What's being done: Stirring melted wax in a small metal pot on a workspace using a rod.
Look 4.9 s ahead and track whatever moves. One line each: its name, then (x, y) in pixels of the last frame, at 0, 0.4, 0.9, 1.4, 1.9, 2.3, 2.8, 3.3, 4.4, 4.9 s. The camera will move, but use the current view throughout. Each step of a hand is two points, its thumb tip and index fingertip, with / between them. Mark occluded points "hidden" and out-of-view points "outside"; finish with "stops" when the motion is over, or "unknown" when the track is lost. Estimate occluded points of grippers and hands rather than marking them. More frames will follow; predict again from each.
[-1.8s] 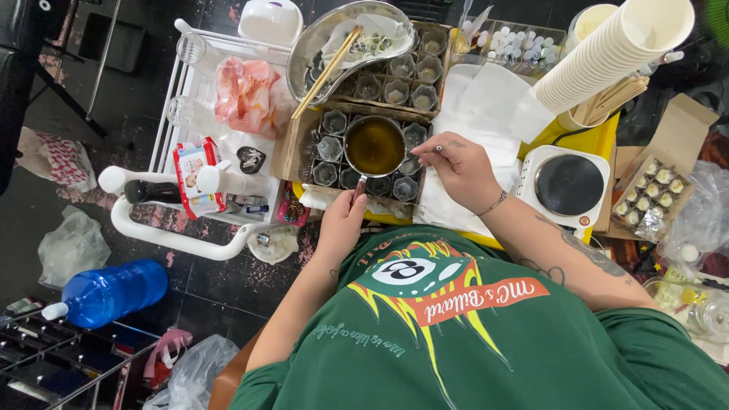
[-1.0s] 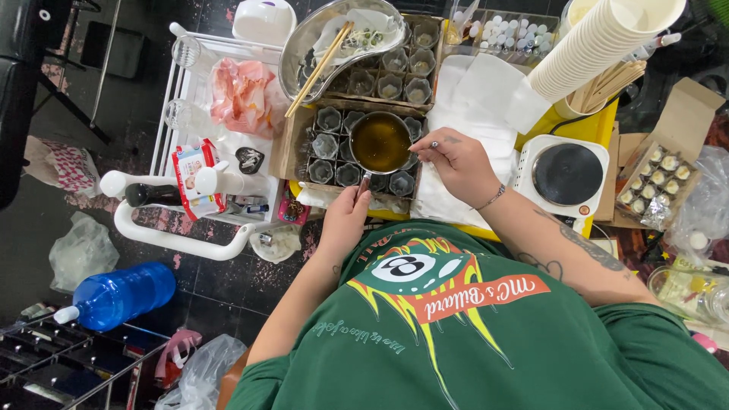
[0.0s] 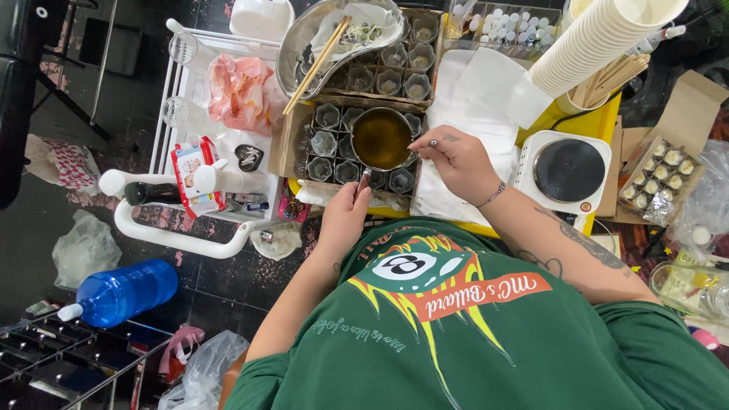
small metal pot: (382, 139) (383, 138) (384, 138) (381, 138) (378, 143) (378, 154) stops
thin metal stirring rod: (420, 149) (420, 149) (421, 148) (433, 140) (441, 152) (421, 167) stops
left hand: (368, 190)/(367, 194) (369, 190)/(368, 191) (369, 189)/(368, 190) (365, 188)/(371, 191) (364, 192)/(369, 197) (360, 203)/(363, 207) stops
right hand: (431, 150)/(415, 147) (429, 149)/(416, 146) (432, 150)/(417, 146) (441, 139)/(431, 139) (448, 149)/(440, 148) (428, 169)/(416, 165) (422, 171)/(414, 167) (427, 167)/(415, 164) stops

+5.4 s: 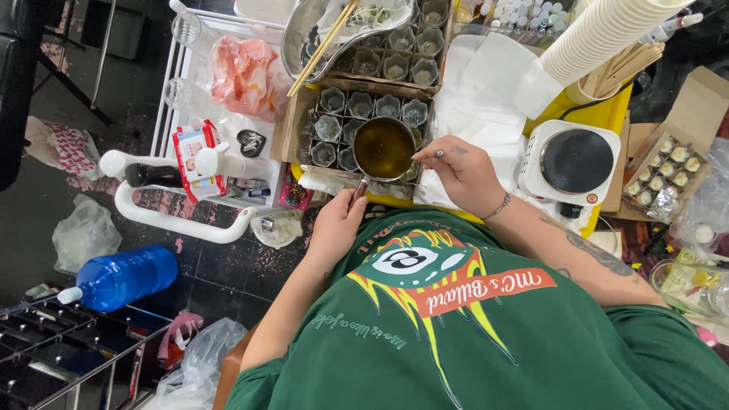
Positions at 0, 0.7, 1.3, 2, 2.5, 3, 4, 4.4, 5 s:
small metal pot: (384, 149) (378, 144) (384, 107) (389, 94) (391, 90) (393, 90) (395, 91) (397, 91) (385, 92)
thin metal stirring rod: (425, 159) (427, 163) (445, 93) (437, 90) (439, 89) (440, 89) (440, 89) (441, 90) (455, 83)
left hand: (364, 200)/(362, 198) (360, 194)/(367, 195) (370, 163)/(375, 164) (377, 147)/(376, 149) (378, 145)/(375, 146) (379, 144)/(377, 146) (380, 144)/(378, 145) (381, 144)/(378, 144) (367, 148)/(374, 151)
right hand: (433, 159)/(420, 157) (433, 164)/(425, 158) (448, 89)/(439, 89) (435, 88)/(428, 88) (438, 87)/(430, 88) (439, 86)/(431, 87) (441, 87)/(432, 87) (441, 87)/(433, 88) (457, 78)/(449, 80)

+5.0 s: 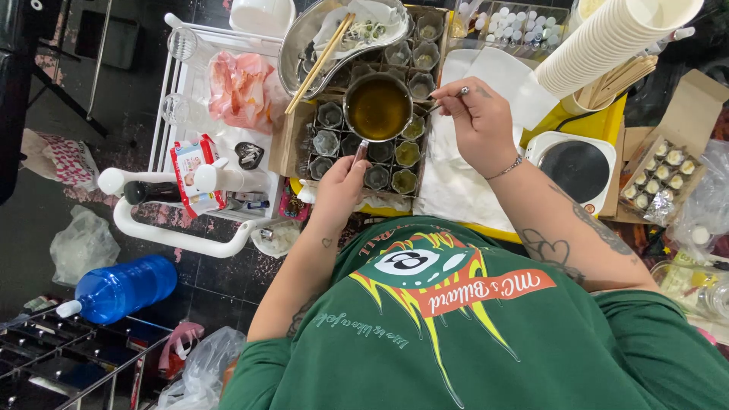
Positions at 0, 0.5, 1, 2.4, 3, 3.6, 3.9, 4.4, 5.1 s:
small metal pot: (378, 108) (356, 131) (346, 134) (353, 134) (354, 133) (354, 133) (347, 135) (347, 153) (348, 160)
thin metal stirring rod: (445, 101) (439, 109) (391, 134) (389, 137) (390, 137) (393, 136) (400, 130) (393, 162) (386, 168)
left hand: (362, 163)/(369, 165) (345, 185)/(353, 186) (341, 187)/(343, 185) (344, 187)/(344, 185) (345, 186)/(344, 187) (345, 186)/(345, 187) (336, 189)/(344, 189) (335, 205)/(339, 201) (337, 212)/(341, 207)
right hand: (446, 97)/(439, 98) (439, 107)/(432, 108) (397, 136)/(387, 135) (396, 135)/(384, 136) (398, 137)/(386, 136) (401, 134)/(389, 133) (405, 129)/(397, 130) (401, 162)/(391, 162) (395, 166)/(381, 167)

